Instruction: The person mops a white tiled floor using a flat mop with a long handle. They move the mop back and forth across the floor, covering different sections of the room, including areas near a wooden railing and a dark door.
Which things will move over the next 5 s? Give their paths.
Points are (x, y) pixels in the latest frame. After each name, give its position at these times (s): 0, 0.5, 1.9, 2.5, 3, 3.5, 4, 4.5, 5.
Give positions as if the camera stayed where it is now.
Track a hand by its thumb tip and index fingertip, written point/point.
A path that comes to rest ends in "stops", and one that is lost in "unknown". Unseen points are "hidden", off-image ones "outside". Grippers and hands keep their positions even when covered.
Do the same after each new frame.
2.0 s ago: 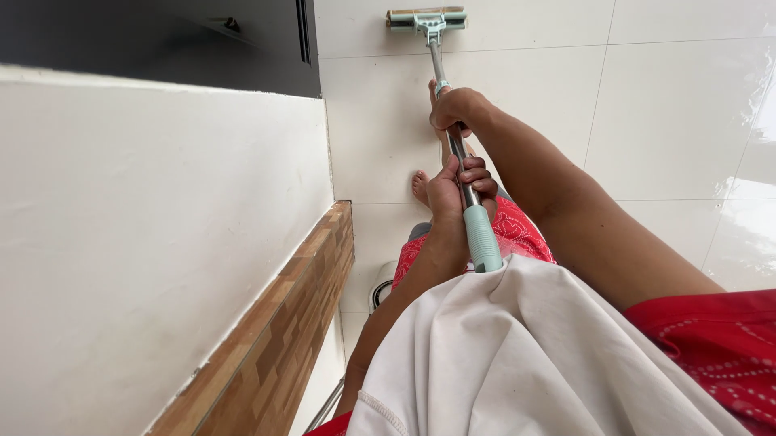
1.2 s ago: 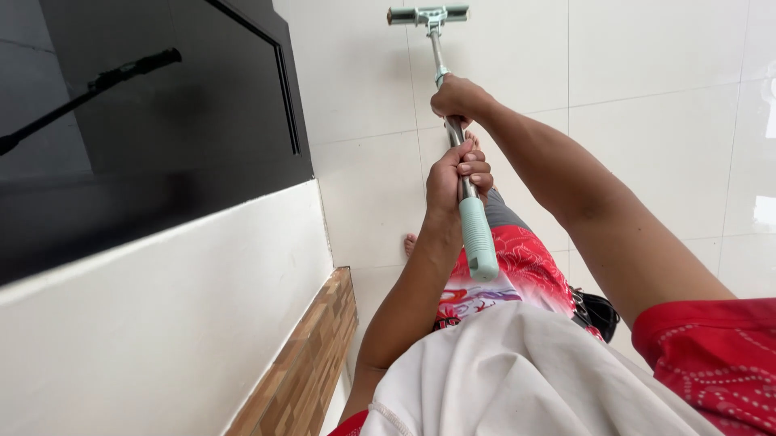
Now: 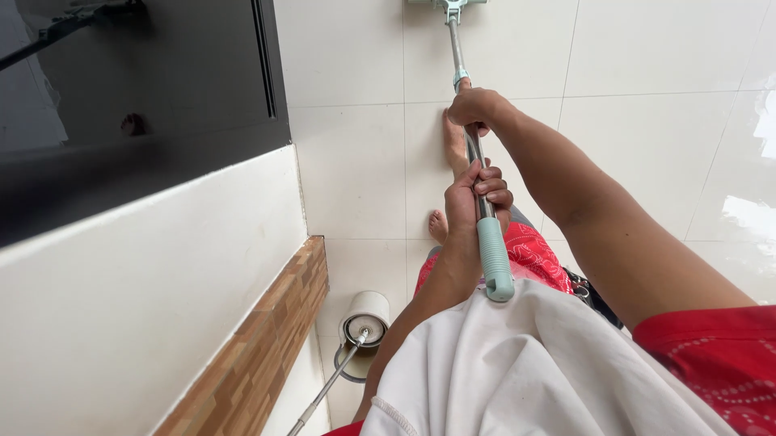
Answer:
mint green sponge mop with metal handle: (473, 143) (474, 231) outside (598, 107) (583, 231) (614, 207) (734, 19) outside (742, 78)
left hand: (480, 158)/(484, 161) (488, 271)/(486, 285) outside (606, 114)/(621, 122) (606, 247)/(610, 259) (668, 231)/(655, 234) outside outside outside
right hand: (462, 114)/(466, 79) (462, 202)/(466, 184) outside (582, 82)/(574, 82) (562, 206)/(562, 208) (586, 181)/(584, 180) outside outside (711, 53)/(712, 58)

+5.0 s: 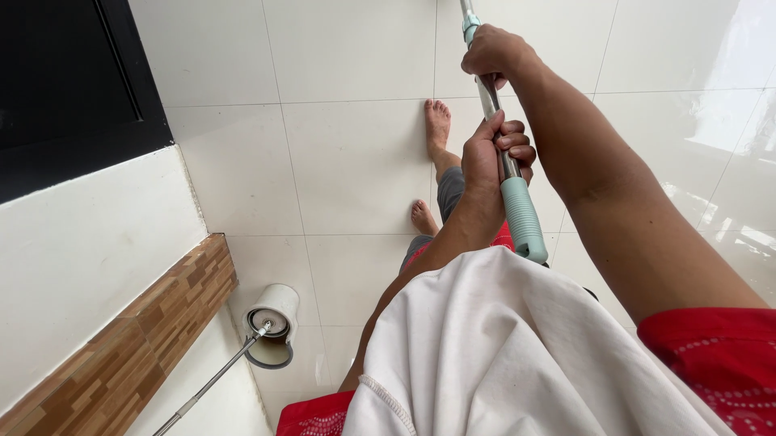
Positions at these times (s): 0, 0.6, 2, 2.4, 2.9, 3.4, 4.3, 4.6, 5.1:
mint green sponge mop with metal handle: (489, 97) (474, 237) (554, 46) (566, 83) (560, 206) (560, 253) (649, 37) (657, 51) (652, 139)
left hand: (501, 114)/(501, 126) (491, 258)/(486, 268) (576, 55)/(571, 69) (583, 103)/(581, 113) (584, 232)/(585, 246) (605, 287)/(598, 297) (672, 62)/(661, 68) (691, 65)/(688, 82) (697, 154)/(694, 167)
right hand: (478, 69)/(480, 73) (461, 210)/(466, 212) (547, 10)/(541, 15) (555, 50)/(553, 47) (538, 173)/(543, 182) (538, 225)/(538, 220) (637, 14)/(634, 1) (642, 18)/outside (623, 119)/(619, 80)

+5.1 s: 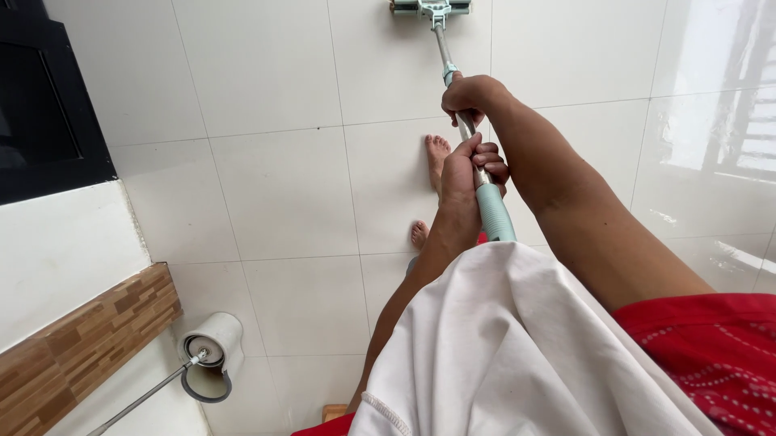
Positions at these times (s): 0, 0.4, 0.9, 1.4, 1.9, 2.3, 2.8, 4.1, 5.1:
mint green sponge mop with metal handle: (467, 127) (472, 208) (483, 222) (548, 94) (580, 54) (582, 105) (574, 213) (669, 60) (661, 71)
left hand: (481, 132)/(478, 144) (492, 221)/(486, 231) (518, 249)/(509, 255) (581, 110)/(573, 104) (596, 53)/(597, 56) (594, 113)/(608, 129) (589, 222)/(603, 237) (724, 67)/(712, 76) (679, 68)/(685, 70)
right hand: (452, 114)/(453, 82) (459, 195)/(456, 181) (463, 198)/(464, 199) (524, 57)/(526, 39) (560, 23)/outside (565, 75)/(565, 46) (546, 185)/(546, 176) (626, 29)/(627, 20) (635, 45)/(638, 15)

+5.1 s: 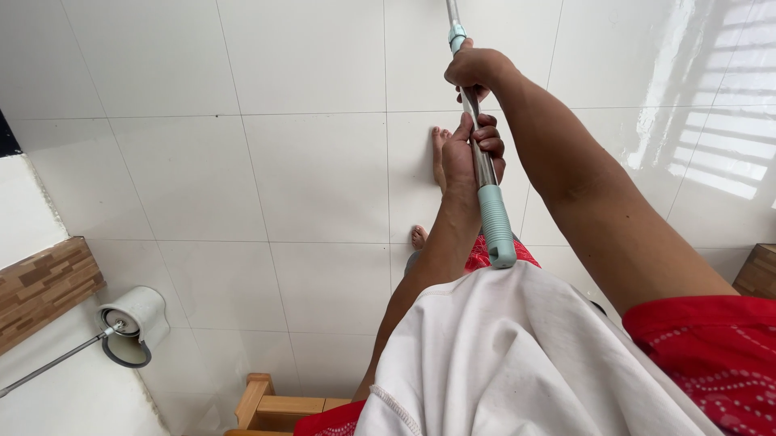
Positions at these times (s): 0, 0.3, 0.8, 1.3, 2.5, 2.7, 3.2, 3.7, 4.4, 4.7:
mint green sponge mop with metal handle: (472, 109) (468, 182) (454, 262) (470, 231) (559, 104) (559, 134) (546, 230) (545, 278) (633, 188) (674, 82)
left hand: (468, 114)/(477, 116) (466, 191)/(474, 196) (457, 288)/(445, 275) (497, 260)/(490, 262) (567, 111)/(571, 107) (567, 141)/(575, 144) (554, 248)/(560, 252) (553, 291)/(567, 306) (675, 217)/(662, 217) (716, 98)/(701, 96)
right hand: (455, 79)/(469, 44) (448, 161)/(458, 133) (440, 238)/(444, 234) (466, 206)/(462, 211) (550, 66)/(553, 27) (549, 97)/(551, 61) (526, 200)/(526, 171) (524, 250)/(520, 251) (598, 150)/(604, 144) (643, 45)/(645, 42)

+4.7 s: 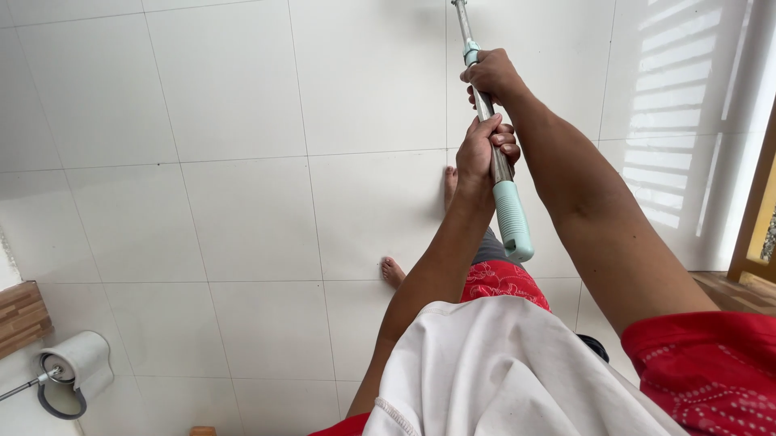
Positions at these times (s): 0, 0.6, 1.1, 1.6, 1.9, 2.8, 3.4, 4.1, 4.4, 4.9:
mint green sponge mop with metal handle: (484, 107) (489, 90) (504, 165) (509, 284) (516, 307) (581, 134) (596, 176) (590, 313) (580, 320) (627, 257)
left hand: (500, 117)/(492, 116) (490, 88)/(493, 86) (507, 178)/(518, 182) (512, 304)/(526, 312) (527, 325)/(534, 335) (604, 140)/(597, 148) (616, 186)/(612, 188) (610, 335)/(615, 339) (610, 347)/(612, 353) (685, 293)/(674, 296)
right hand: (464, 78)/(466, 75) (482, 60)/(489, 41) (492, 147)/(498, 117) (494, 260)/(500, 223) (501, 286)/(501, 259) (563, 111)/(565, 92) (583, 154)/(579, 121) (568, 295)/(564, 262) (561, 297)/(558, 283) (589, 219)/(584, 217)

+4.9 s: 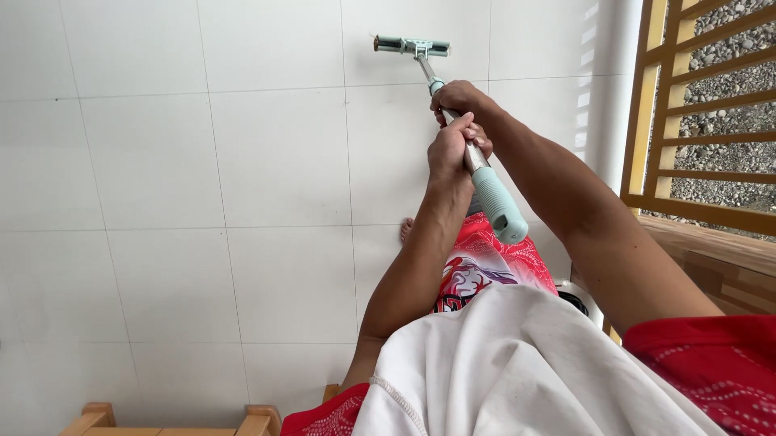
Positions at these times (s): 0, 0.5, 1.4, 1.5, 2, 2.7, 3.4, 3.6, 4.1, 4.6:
mint green sponge mop with metal handle: (451, 119) outside outside outside (527, 102) (528, 154) outside outside outside (620, 105)
left hand: (469, 113)/(464, 122) outside outside outside (545, 96)/(541, 95) (570, 153)/(561, 158) outside outside outside (643, 96)/(653, 99)
right hand: (436, 106)/(432, 105) outside outside outside (511, 85)/(520, 67) (515, 141)/(504, 152) outside outside outside (590, 88)/(581, 67)

